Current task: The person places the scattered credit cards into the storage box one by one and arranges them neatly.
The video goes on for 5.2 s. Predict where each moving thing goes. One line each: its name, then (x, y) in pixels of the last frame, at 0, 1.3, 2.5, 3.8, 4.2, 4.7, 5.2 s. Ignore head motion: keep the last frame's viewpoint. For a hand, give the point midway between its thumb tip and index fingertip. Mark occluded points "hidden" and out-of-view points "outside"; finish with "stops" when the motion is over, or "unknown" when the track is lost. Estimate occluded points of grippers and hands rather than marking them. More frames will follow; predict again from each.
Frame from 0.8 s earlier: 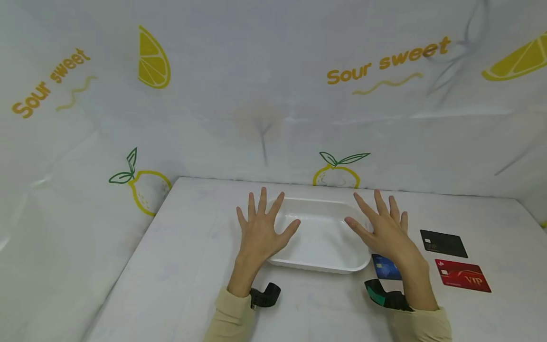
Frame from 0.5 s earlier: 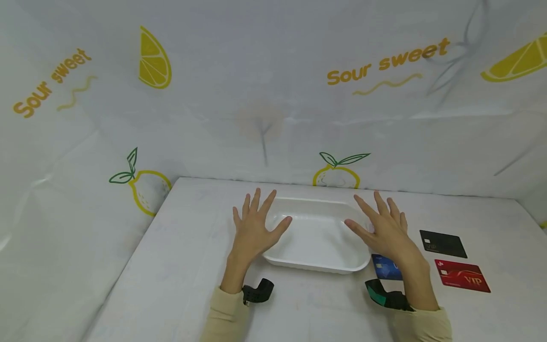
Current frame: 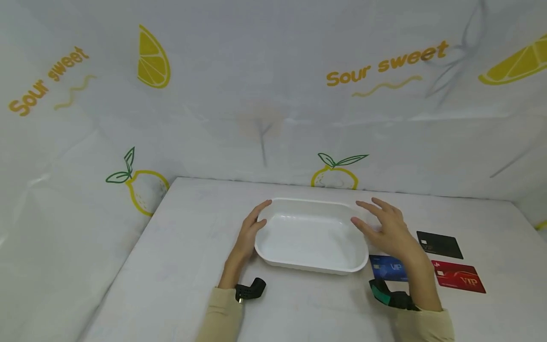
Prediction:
pink floral card: hidden (386, 234) (386, 235) (387, 226) (386, 221) (382, 216) (346, 214)
right hand: (363, 213) (388, 237) (384, 238) (389, 230) (391, 224) (384, 219) (345, 217)

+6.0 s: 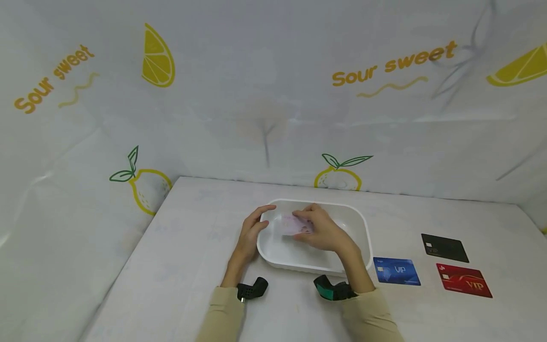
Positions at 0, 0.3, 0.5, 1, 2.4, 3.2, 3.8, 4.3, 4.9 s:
right hand: (301, 226) (296, 229) (295, 233) (295, 231) (294, 231) (296, 230) (313, 225) (351, 246) (396, 262)

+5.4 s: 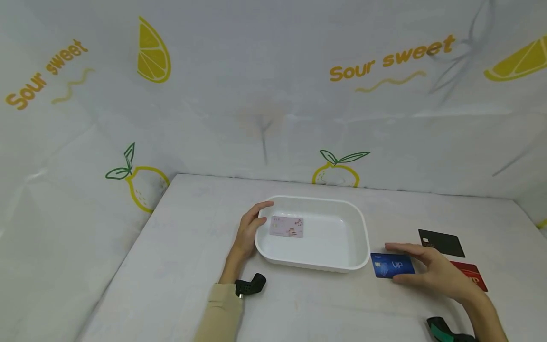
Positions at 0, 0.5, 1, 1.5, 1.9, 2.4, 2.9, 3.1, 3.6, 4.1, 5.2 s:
blue VIP card: (393, 266) (393, 266) (393, 266) (393, 266) (396, 266) (398, 266) (397, 264) (399, 263) (399, 261) (402, 259) (387, 229)
right hand: (397, 264) (396, 266) (395, 265) (394, 264) (394, 266) (393, 267) (391, 268) (393, 267) (392, 265) (395, 264) (380, 233)

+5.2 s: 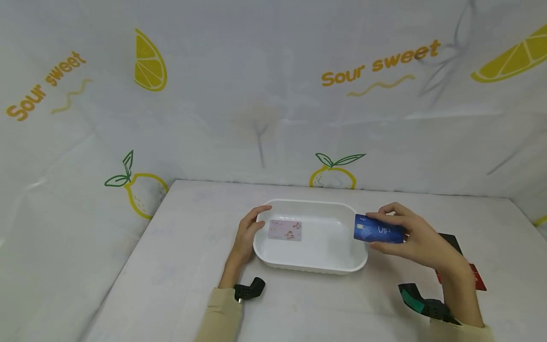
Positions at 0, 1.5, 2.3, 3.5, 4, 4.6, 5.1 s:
blue VIP card: (379, 229) (330, 224) (322, 231) stops
right hand: (376, 234) (328, 228) (323, 234) (322, 233) (323, 231) (337, 211) (365, 216)

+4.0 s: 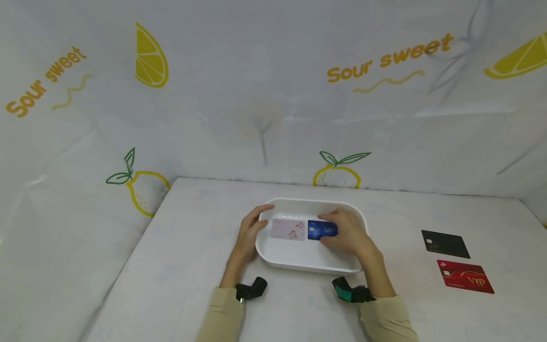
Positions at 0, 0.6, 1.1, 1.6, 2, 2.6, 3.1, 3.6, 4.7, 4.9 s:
right hand: (326, 231) (342, 211) (370, 216) (401, 223) (428, 233) (445, 244) (443, 241) (438, 238) (444, 242) (445, 243)

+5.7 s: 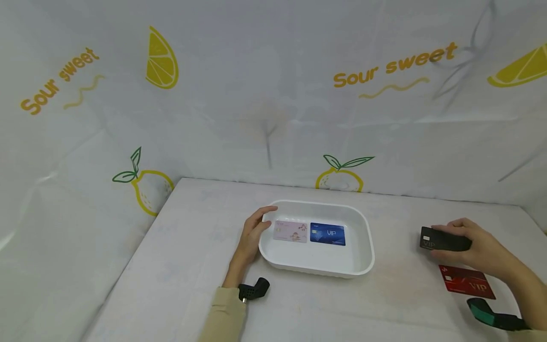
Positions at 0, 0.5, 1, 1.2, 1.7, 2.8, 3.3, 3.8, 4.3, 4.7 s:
black VIP card: (445, 240) (429, 233) (408, 226) (397, 225) (361, 221) (300, 237) (292, 240) (288, 251) stops
right hand: (442, 243) (426, 237) (404, 230) (394, 228) (357, 225) (297, 241) (292, 243) (289, 253) stops

